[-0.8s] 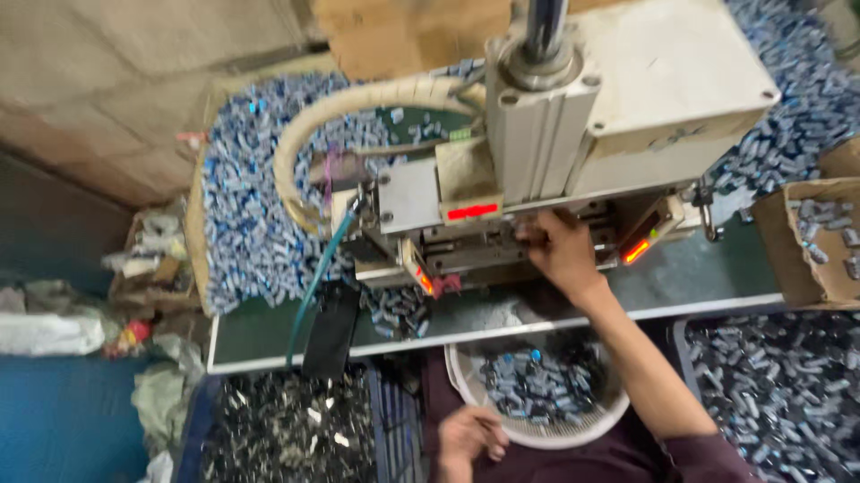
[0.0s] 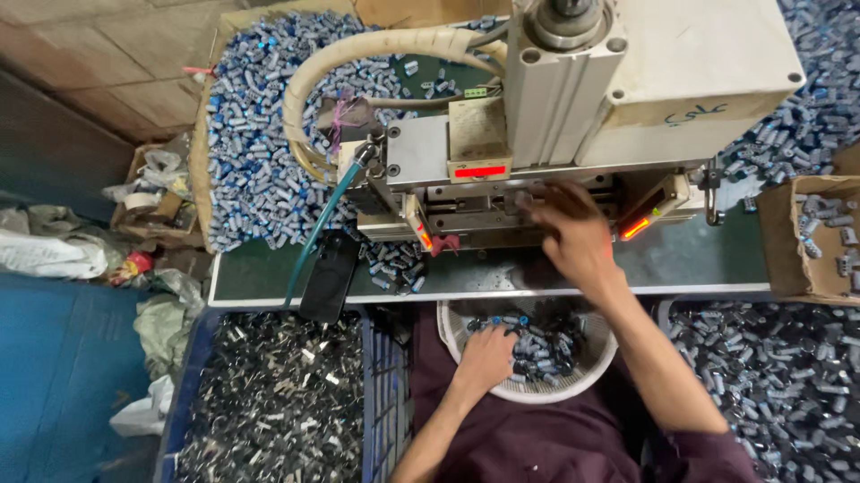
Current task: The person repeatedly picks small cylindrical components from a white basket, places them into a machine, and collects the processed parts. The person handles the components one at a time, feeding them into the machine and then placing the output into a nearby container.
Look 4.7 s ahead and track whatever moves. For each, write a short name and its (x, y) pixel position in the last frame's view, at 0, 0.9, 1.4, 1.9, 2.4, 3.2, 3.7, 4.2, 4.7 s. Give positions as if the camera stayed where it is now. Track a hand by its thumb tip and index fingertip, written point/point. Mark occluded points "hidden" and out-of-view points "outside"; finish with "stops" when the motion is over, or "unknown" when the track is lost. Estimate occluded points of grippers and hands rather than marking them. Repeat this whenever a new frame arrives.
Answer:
small blue-grey cylindrical component: hidden (506, 327) (512, 330) (541, 319) (518, 196) hidden hidden hidden hidden
small blue-grey cylindrical component: hidden hidden hidden hidden hidden (506, 339) (509, 328) (518, 210) hidden
left hand: (509, 354)/(510, 343) (496, 324)/(501, 318) (510, 337)/(506, 328) (509, 359)/(512, 351) (472, 343)/(480, 353) (499, 344)/(494, 340) (455, 369)/(459, 369) (497, 364)/(504, 361) (498, 353)/(493, 321)
right hand: (555, 234)/(529, 207) (507, 336)/(510, 322) (518, 323)/(516, 314) (536, 318)/(544, 308) (529, 202)/(521, 191) (507, 344)/(507, 332) (510, 332)/(519, 321) (529, 213)/(519, 202) (530, 391)/(520, 385)

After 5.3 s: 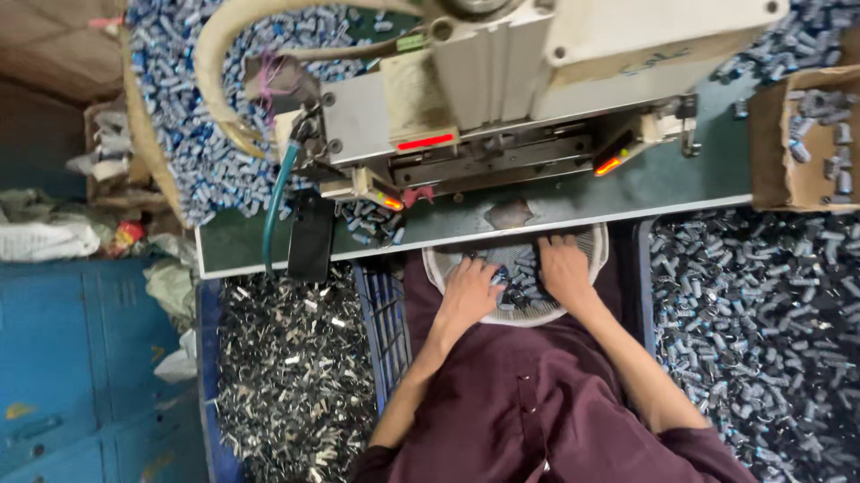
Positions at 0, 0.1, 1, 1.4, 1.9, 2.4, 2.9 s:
small blue-grey cylindrical component: hidden hidden (493, 275) (475, 273) (500, 270) (516, 221) (493, 150)
left hand: (504, 287)/(498, 266) (500, 289)/(495, 268) (490, 275)/(489, 267) (487, 277)/(481, 265) (498, 272)/(492, 265) (474, 282)/(474, 275) (465, 271)/(474, 280)
right hand: (543, 266)/(542, 239) (546, 267)/(545, 238) (506, 275)/(506, 265) (504, 283)/(505, 260) (512, 270)/(510, 261) (520, 222)/(531, 212) (500, 139)/(495, 135)

